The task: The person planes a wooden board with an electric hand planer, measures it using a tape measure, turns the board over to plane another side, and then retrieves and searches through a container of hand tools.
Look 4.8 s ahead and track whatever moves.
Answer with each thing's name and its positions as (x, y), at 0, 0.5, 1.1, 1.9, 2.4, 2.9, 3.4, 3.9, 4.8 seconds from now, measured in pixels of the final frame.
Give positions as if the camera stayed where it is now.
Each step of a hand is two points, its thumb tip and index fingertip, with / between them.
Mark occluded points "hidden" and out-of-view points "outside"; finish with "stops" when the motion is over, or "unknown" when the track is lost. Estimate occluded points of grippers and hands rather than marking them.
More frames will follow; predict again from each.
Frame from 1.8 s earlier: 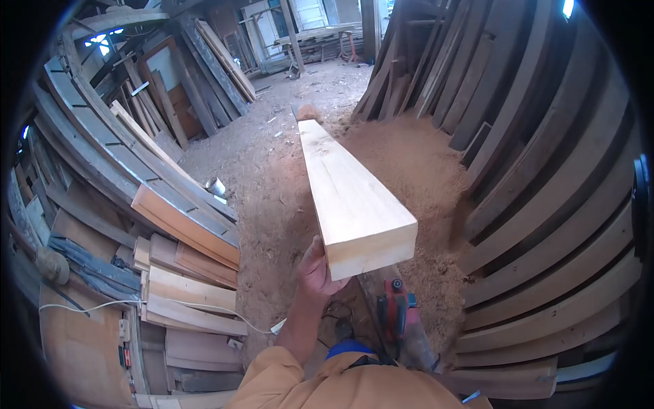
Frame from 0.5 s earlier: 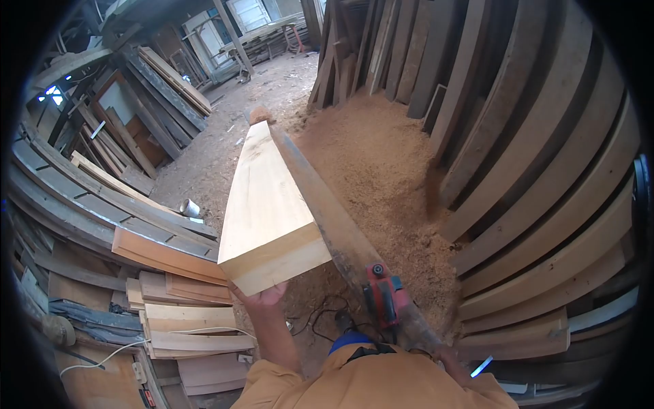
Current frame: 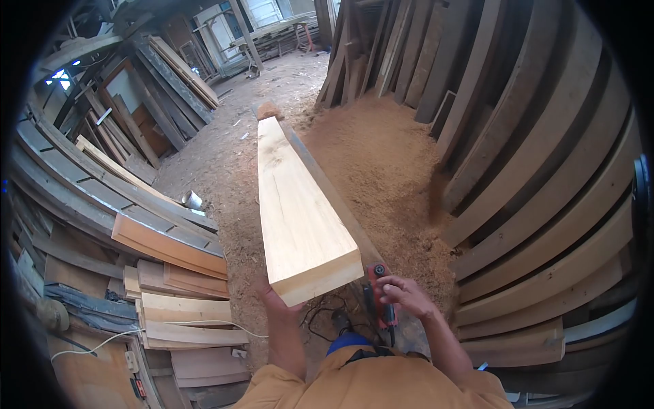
long wooden board: (294, 202) (296, 216) (315, 215) (295, 217) (289, 215) (296, 197) (288, 189) (297, 205) (334, 220)
red electric hand planer: (383, 302) (383, 302) (383, 302) (383, 302) (383, 302) (383, 302) (383, 302) (359, 270) (400, 267)
left hand: (265, 279)/(280, 249) (302, 285)/(328, 274) (370, 317)/(371, 309) (332, 313)/(335, 315) (311, 317)/(318, 321) (341, 297)/(348, 297) (350, 286)/(346, 283) (351, 285)/(339, 279) (357, 275)/(343, 271)
right hand: (386, 288)/(380, 284) (373, 262)/(346, 272) (387, 313)/(381, 307) (340, 322)/(353, 316) (317, 327)/(329, 322) (349, 322)/(366, 309) (352, 309)/(365, 297) (383, 304)/(392, 295) (409, 299)/(408, 296)

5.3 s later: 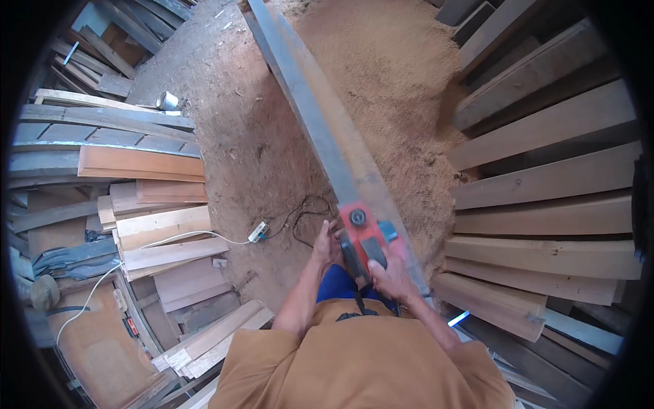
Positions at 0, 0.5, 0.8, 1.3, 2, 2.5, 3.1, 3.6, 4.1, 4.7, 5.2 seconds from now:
red electric hand planer: (368, 243) (322, 146) (346, 204) (346, 206) (384, 258) (332, 149) (342, 169) (365, 215) (303, 87) (366, 249) (324, 161)
left hand: (326, 221)/(341, 220) (327, 217)/(338, 220) (326, 220)/(342, 219) (328, 225)/(342, 223) (331, 224)/(343, 225) (334, 225)/(342, 225) (339, 225)/(351, 233) (342, 228)/(353, 228) (332, 235)/(339, 234) (339, 261)/(342, 264) (336, 262)/(340, 265)
right hand: (370, 262)/(371, 250) (320, 138)/(322, 149) (348, 210)/(349, 211) (346, 213)/(352, 204) (386, 272)/(387, 259) (328, 142)/(334, 151) (342, 169)/(343, 173) (367, 223)/(369, 221) (295, 68)/(301, 87) (367, 263)/(369, 253) (318, 157)/(324, 169)

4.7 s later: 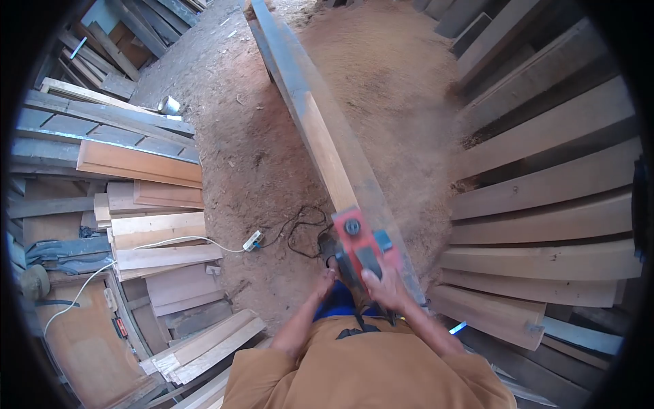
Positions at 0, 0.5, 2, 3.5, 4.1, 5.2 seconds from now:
red electric hand planer: (362, 254) (321, 163) (315, 116) (350, 191) (335, 159) (368, 265)
left hand: (333, 269)/(337, 273) (330, 270)/(335, 274) (351, 237)/(344, 223) (337, 274)/(336, 268) (367, 292)/(365, 283) (343, 293)/(337, 282)
right hand: (363, 267)/(365, 258) (316, 158)/(321, 171) (311, 103)/(319, 123) (348, 188)/(350, 192) (332, 152)/(336, 164) (367, 277)/(369, 264)

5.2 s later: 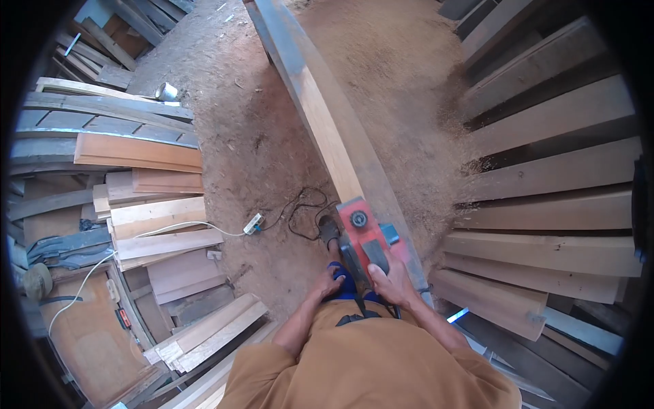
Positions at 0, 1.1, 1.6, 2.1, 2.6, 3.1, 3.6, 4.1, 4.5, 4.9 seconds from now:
red electric hand planer: (370, 248) (403, 226) (403, 260) (393, 242) stops
black power cord with yellow sleeve: hidden (351, 297) (341, 289) (322, 277) (313, 288) (323, 325) (324, 283) (343, 283) (321, 312) (348, 302)
left hand: (344, 277)/(339, 265) (331, 281)/(333, 273) (334, 284)/(331, 281) (320, 283)/(315, 274) (328, 278)/(324, 276) (334, 295)/(331, 298) (319, 301)/(325, 302) (333, 306)/(332, 310) (306, 321)/(300, 316) (342, 321)/(342, 327)
right hand: (369, 261)/(371, 247) (402, 246)/(404, 243) (405, 283)/(407, 272) (390, 253)/(391, 251) (388, 257)/(390, 253) (361, 332)/(363, 321) (305, 325)/(311, 323) (299, 339)/(303, 335) (354, 326)/(352, 317) (300, 339)/(300, 336)

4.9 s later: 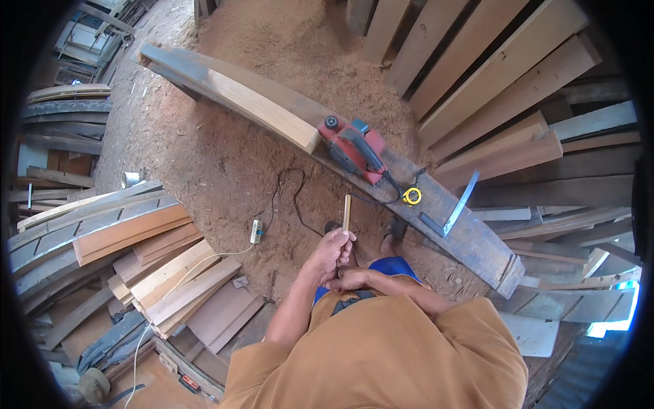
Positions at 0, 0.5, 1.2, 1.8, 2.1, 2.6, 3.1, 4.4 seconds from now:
red electric hand planer: (353, 148) (353, 148) (353, 148) (353, 148) (353, 148) (353, 148) (353, 148) (340, 126)
black power cord with yellow sleeve: (346, 217) (357, 231) (352, 245) (364, 233) (362, 232) (360, 227) (361, 227) (365, 220)
left hand: (346, 232)/(351, 239) (355, 238)/(356, 248) (330, 265)/(331, 268) (323, 273)/(322, 274) (333, 267)/(333, 265) (330, 260)/(332, 260) (334, 257)/(335, 255) (345, 251)/(347, 251)
right hand: (329, 286)/(331, 285) (330, 299)/(338, 295) (359, 231)/(358, 237) (378, 214)/(378, 221) (378, 213)/(378, 220) (397, 208)/(394, 209) (418, 161)/(417, 162) (324, 119)/(333, 129)

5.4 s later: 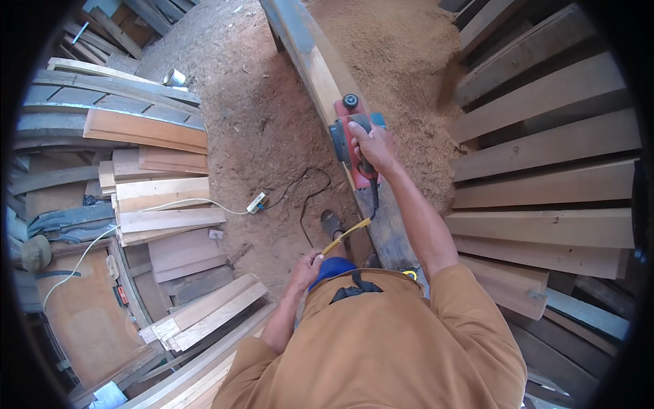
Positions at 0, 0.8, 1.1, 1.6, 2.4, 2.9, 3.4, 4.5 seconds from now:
black power cord with yellow sleeve: (345, 235) (347, 234) (349, 231) (345, 221) (344, 225) (343, 228) (342, 240) (348, 251)
left hand: (321, 257)/(322, 256) (328, 259)/(329, 256) (325, 252)/(326, 253) (319, 235)/(321, 236) (317, 245)/(318, 242) (313, 246)/(316, 247) (311, 263)/(315, 263) (317, 280)/(321, 279)
right hand: (350, 124)/(356, 140) (350, 124)/(352, 132) (350, 123)/(352, 133) (350, 124)/(352, 131) (350, 125)/(353, 131) (350, 125)/(353, 133) (354, 137)/(359, 136) (361, 239)/(357, 244)

